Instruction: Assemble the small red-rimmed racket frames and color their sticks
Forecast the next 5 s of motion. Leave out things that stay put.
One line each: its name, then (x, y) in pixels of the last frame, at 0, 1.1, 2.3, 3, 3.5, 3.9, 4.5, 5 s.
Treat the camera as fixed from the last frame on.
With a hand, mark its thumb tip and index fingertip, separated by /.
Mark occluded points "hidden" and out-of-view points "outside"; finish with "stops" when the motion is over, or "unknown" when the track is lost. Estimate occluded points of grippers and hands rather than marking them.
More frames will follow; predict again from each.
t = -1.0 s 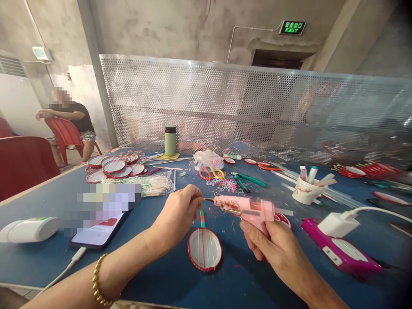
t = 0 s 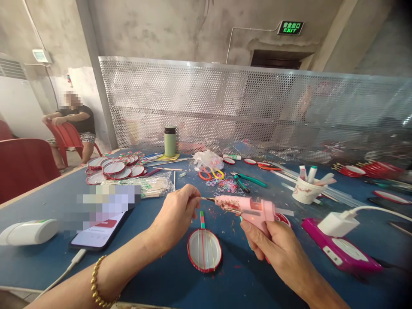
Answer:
pink hot glue gun: (253, 211) (294, 209) (280, 222) (286, 224) stops
red-rimmed racket frame with striped handle: (205, 250) (205, 250) (205, 250) (205, 250) (202, 250) (219, 242) (211, 248) (210, 246)
short thin wooden stick: (203, 198) (198, 193) (202, 194) (200, 191) (200, 191) (198, 186) (204, 193) (204, 194)
left hand: (196, 199)/(199, 204) (194, 193)/(196, 197) (196, 193)/(198, 196) (193, 191)/(196, 194) (194, 191)/(197, 194) (191, 187)/(194, 190) (198, 193)/(201, 196) (200, 193)/(202, 196)
right hand: (242, 221)/(256, 250) (305, 221)/(297, 226) (290, 228)/(287, 229) (213, 255)/(221, 225) (191, 266)/(205, 231) (214, 250)/(224, 222) (203, 260)/(226, 228) (201, 256)/(222, 225)

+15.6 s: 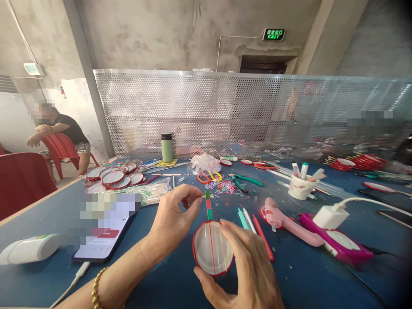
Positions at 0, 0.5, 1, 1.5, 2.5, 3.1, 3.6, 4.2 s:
red-rimmed racket frame with striped handle: (213, 247) (213, 248) (213, 248) (213, 248) (222, 241) (218, 247) stops
left hand: (200, 199)/(202, 200) (200, 198)/(203, 200) (200, 199)/(202, 200) (200, 199)/(203, 198) (193, 194)/(199, 198) (203, 201)/(205, 197) stops
right hand: (205, 259)/(220, 228) (205, 260)/(221, 228) (204, 260)/(220, 228) (203, 259)/(219, 226) (213, 250)/(226, 224) (212, 256)/(225, 229) stops

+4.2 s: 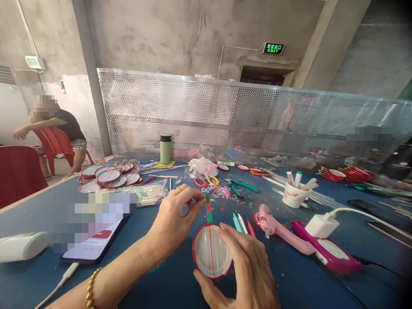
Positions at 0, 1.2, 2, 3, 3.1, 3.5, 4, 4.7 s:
red-rimmed racket frame with striped handle: (212, 251) (212, 251) (212, 251) (219, 242) (217, 243) (211, 243) (202, 239) (202, 243)
left hand: (200, 202)/(204, 203) (199, 201)/(204, 205) (200, 202)/(204, 205) (208, 230)/(202, 247) (207, 239)/(202, 253) (204, 242)/(197, 255) (194, 236)/(191, 249) (195, 241)/(190, 256)
right hand: (205, 261)/(220, 233) (205, 261)/(220, 232) (204, 261)/(220, 232) (210, 250)/(225, 225) (209, 250)/(223, 227) (202, 254)/(219, 225) (247, 240)/(241, 242) (245, 244)/(238, 246)

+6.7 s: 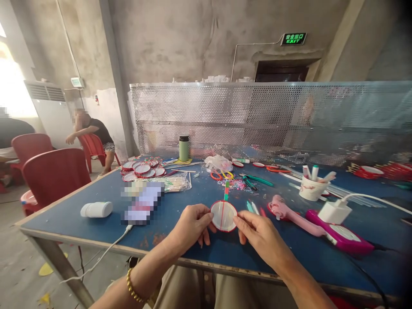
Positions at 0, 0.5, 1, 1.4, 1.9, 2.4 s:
red-rimmed racket frame with striped handle: (223, 216) (227, 218) (226, 217) (221, 207) (214, 195) (155, 167)
left hand: (216, 214)/(215, 223) (220, 216)/(216, 226) (220, 214)/(216, 225) (215, 205)/(210, 213) (206, 193)/(204, 198) (149, 167)/(150, 171)
right hand: (233, 216)/(241, 235) (238, 217)/(241, 235) (245, 212)/(246, 236) (242, 214)/(242, 231) (241, 216)/(240, 230) (239, 217)/(239, 230)

